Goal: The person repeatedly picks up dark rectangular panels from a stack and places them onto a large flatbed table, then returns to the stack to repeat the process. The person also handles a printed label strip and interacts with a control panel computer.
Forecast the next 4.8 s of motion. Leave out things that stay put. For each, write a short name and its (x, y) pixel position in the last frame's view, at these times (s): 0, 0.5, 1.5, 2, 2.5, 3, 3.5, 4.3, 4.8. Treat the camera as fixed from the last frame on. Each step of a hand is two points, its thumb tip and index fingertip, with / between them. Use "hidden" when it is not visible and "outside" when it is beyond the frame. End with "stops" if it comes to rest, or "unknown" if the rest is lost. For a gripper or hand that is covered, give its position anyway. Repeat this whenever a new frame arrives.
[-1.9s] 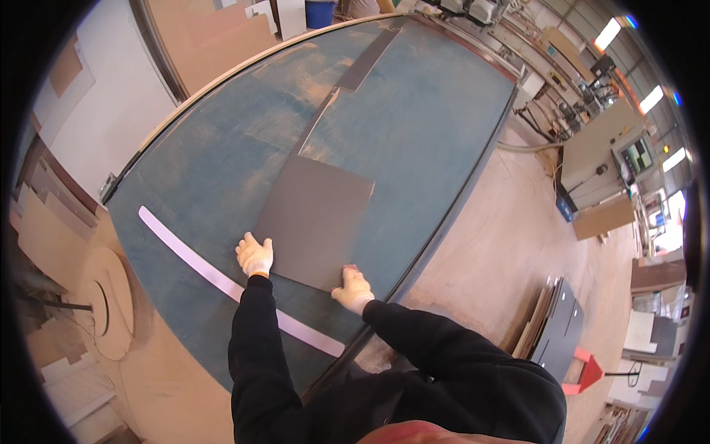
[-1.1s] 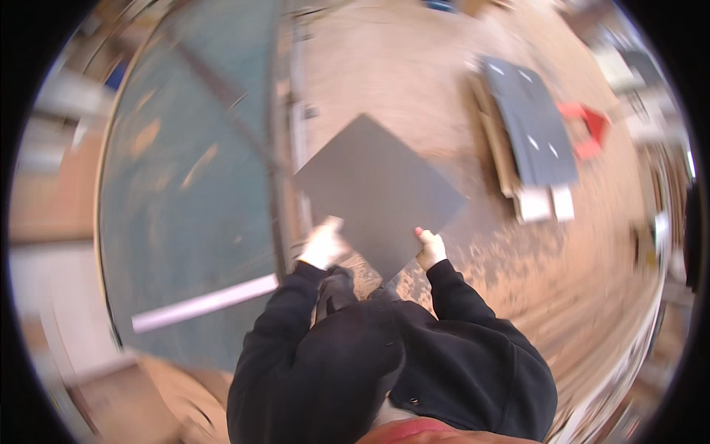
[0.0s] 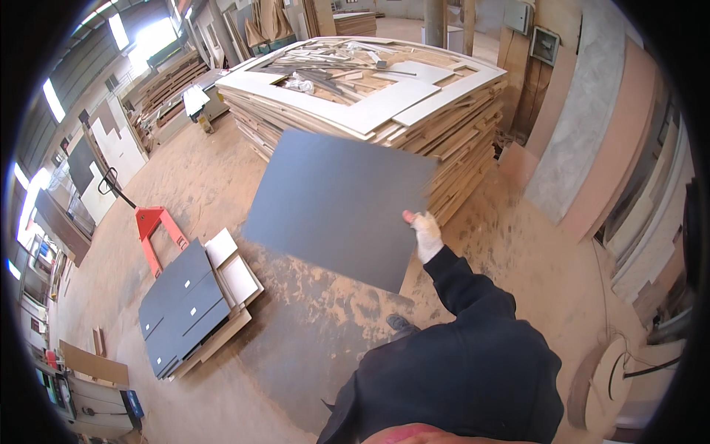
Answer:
square dark gray panel: (338, 205) (374, 33) hidden hidden (372, 48) stops
long wide dark strip: hidden hidden outside outside outside (259, 351) (295, 96) (248, 71) (231, 58)
narrow dark strip: hidden hidden (354, 368) (322, 401) (345, 421) (341, 318) (332, 140) (292, 81) (276, 79)
left hand: (315, 410)/(312, 414) (320, 386)/(323, 383) outside outside (337, 431)/(336, 419) (306, 344)/(295, 334) (323, 134)/(331, 131) (272, 86)/(280, 88) (246, 260)/(247, 267)
right hand: (404, 210)/(404, 210) (397, 43)/(396, 50) (367, 320)/(360, 319) (339, 348)/(333, 344) (357, 386)/(334, 386) (388, 309)/(347, 289) (395, 172)/(385, 136) (309, 89)/(315, 77) (282, 82)/(286, 74)

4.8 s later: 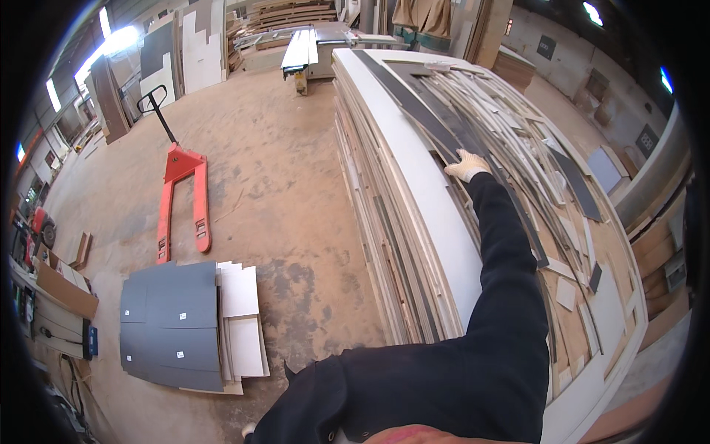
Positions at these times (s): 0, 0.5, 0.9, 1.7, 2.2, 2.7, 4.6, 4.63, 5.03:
left hand: (264, 392)/(262, 395) (275, 356)/(279, 357) (283, 364)/(282, 369) (281, 412)/(284, 408) outside outside unknown
right hand: (450, 170)/(463, 152) (442, 169)/(461, 156) (457, 167)/(464, 159) (358, 336)/(353, 330) outside outside (135, 438)/(139, 437) (135, 438)/(138, 436) (101, 392)/(102, 391)

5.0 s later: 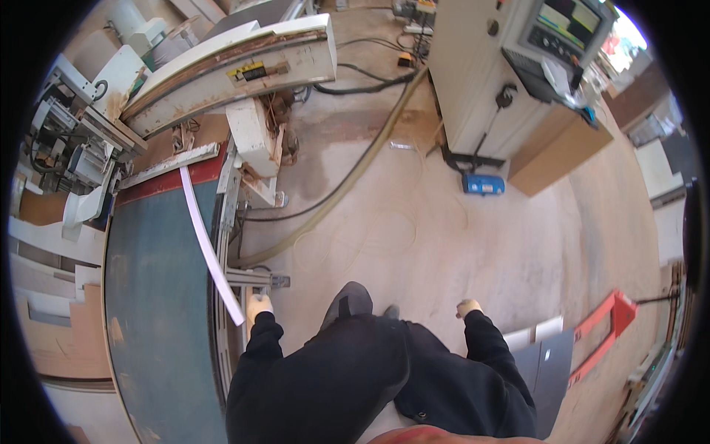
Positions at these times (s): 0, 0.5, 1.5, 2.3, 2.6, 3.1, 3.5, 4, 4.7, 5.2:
large dark gray sheet: (250, 17) (250, 17) (250, 17) (250, 17) (250, 17) (250, 17) (250, 17) (250, 17) (269, 9) (268, 10)
left hand: (263, 295)/(261, 297) (351, 202)/(343, 207) (266, 89)/(269, 87) (243, 118)/(247, 115) (249, 113)/(245, 118) (312, 51)/(309, 55) (293, 26)/(296, 27) (287, 18)/(293, 18) stops
right hand: (459, 315)/(460, 312) (442, 217)/(441, 218) (407, 68)/(406, 71) (364, 46)/(364, 50) (373, 53)/(373, 56) (366, 34)/(368, 37) (363, 20)/(363, 23) (364, 10)/(364, 11) (298, 1)/(301, 2) (300, 2)/(305, 1)

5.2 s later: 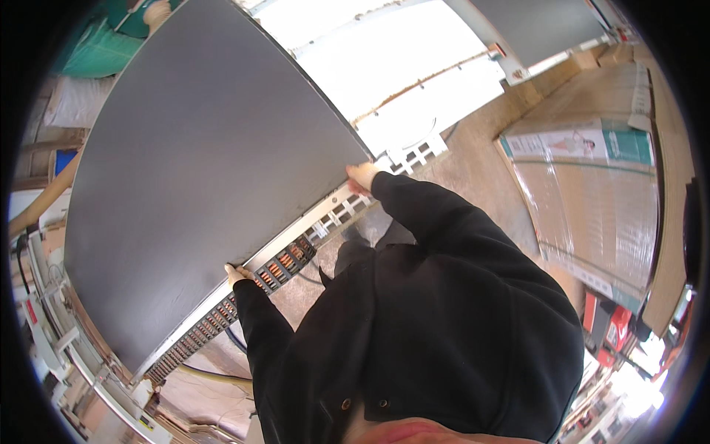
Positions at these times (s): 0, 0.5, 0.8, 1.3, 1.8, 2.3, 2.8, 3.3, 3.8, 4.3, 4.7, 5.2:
large dark gray sheet: (200, 172) (190, 162) (185, 160) (191, 124) outside stops
left hand: (223, 263)/(238, 267) (349, 173)/(364, 177) (351, 172)/(364, 177) (337, 174)/(349, 180) (395, 234)/(389, 243) (373, 255)/(375, 260) (398, 332)/(399, 334) (379, 349)/(378, 352) (293, 404)/(292, 402) (324, 406)/(328, 404) (276, 421)/(281, 419) outside
right hand: (347, 170)/(354, 186) (345, 162)/(357, 163) (347, 165)/(359, 168) (335, 170)/(341, 173) (460, 160)/(464, 161) (425, 214)/(425, 209) (420, 223)/(422, 215) (333, 281)/(332, 273) (292, 331)/(289, 322) (241, 393)/(241, 388) (212, 405)/(213, 403) (202, 395)/(202, 390)

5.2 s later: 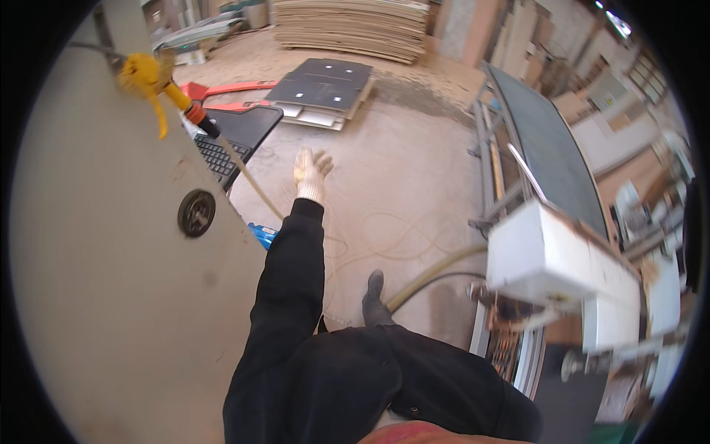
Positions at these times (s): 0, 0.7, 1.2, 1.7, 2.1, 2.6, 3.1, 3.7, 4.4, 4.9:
blue computer mouse: hidden (180, 108) (180, 108) (171, 133) (170, 138) (170, 136) (170, 130) stops
left hand: (302, 149)/(306, 147) (261, 145)/(267, 140) (276, 169)/(262, 182) (271, 163)/(275, 180) (267, 153)/(282, 166) (245, 120)/(243, 119) (228, 136)/(225, 143) (230, 143)/(228, 149) stops
right hand: (413, 358)/(414, 357) (362, 132)/(362, 135) (208, 101)/(202, 101) (177, 136)/(164, 140) (177, 140)/(167, 143) (176, 139)/(163, 141) (176, 134)/(166, 138) (178, 133)/(167, 137) (177, 133)/(168, 137) (177, 133)/(162, 134)

